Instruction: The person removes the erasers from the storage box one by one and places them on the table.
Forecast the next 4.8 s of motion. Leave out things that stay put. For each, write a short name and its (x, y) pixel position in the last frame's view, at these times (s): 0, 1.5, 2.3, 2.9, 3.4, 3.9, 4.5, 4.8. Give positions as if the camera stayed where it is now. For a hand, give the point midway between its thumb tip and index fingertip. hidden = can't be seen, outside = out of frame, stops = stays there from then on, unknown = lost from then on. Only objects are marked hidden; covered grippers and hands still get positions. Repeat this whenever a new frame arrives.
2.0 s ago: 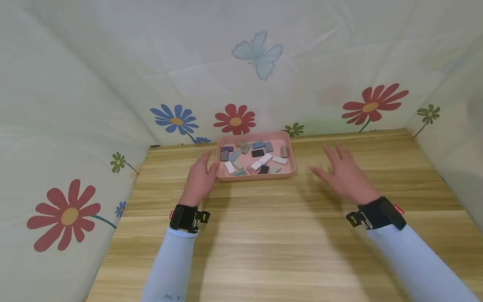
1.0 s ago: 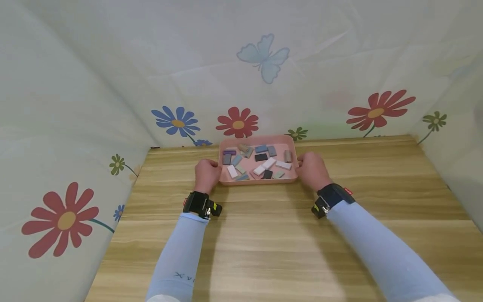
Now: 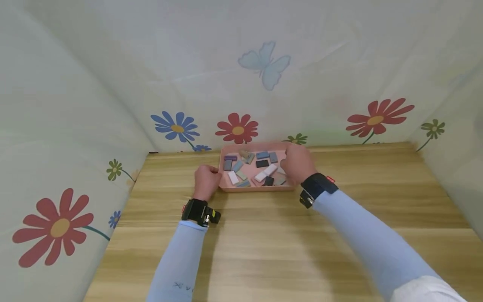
right hand: (286, 163) (282, 161) (325, 157) (319, 157) (319, 157) (310, 147) (277, 170) (283, 173)

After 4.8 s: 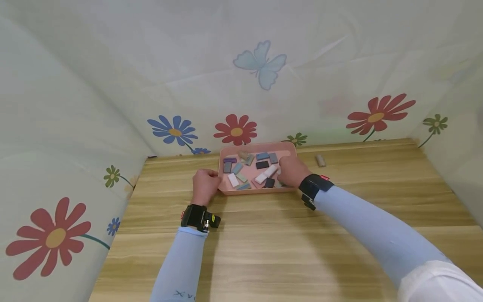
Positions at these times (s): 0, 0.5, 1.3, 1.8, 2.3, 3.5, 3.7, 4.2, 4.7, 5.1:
narrow white eraser: (280, 173) (278, 172) (296, 150) (336, 155) (332, 156) (331, 159) stops
right hand: (283, 174) (284, 175) (299, 153) (336, 156) (333, 157) (334, 160) (333, 158) (297, 151) (271, 170) (270, 174)

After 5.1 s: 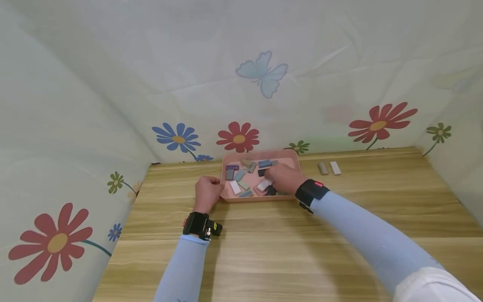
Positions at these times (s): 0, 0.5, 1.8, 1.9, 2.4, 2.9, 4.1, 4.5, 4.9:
white rectangular eraser: (273, 177) (273, 176) (340, 147) (344, 152) (350, 164) (348, 166) hidden (349, 167) (349, 167)
right hand: (271, 181) (273, 179) (340, 148) (343, 150) (350, 161) (349, 166) (318, 151) (285, 177) (282, 186)

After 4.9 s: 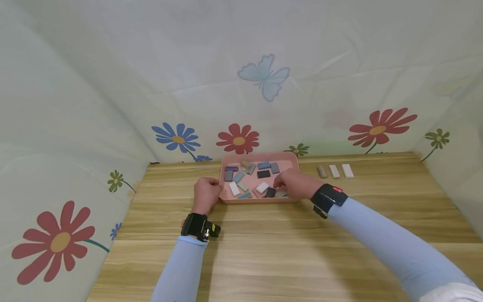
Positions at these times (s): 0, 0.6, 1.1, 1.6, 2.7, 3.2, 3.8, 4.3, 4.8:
pale green eraser: (282, 194) (281, 192) (281, 188) (289, 173) (368, 161) (362, 169) stops
right hand: (281, 188) (283, 190) (281, 188) (288, 175) (365, 160) (362, 164) (360, 166) (360, 166) (324, 155)

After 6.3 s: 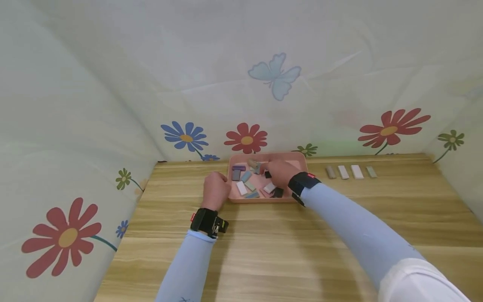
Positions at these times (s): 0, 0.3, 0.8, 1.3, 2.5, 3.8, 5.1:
black rectangular eraser: (268, 174) (268, 175) (270, 176) (282, 168) (391, 163) (384, 168) (387, 171)
right hand: (269, 176) (268, 177) (272, 178) (281, 171) (385, 165) (379, 168) (295, 168)

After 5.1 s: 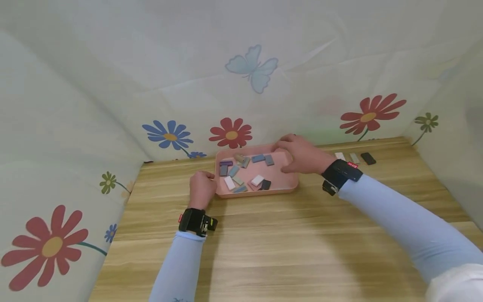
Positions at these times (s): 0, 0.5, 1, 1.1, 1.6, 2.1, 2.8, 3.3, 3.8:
short white eraser: (257, 180) (257, 180) (257, 180) (257, 180) (256, 180) (258, 179) (291, 151) (347, 143) (378, 159)
right hand: (279, 160) (257, 176) (253, 180) (253, 180) (255, 184) (256, 183) (290, 153) (345, 144) (377, 160)

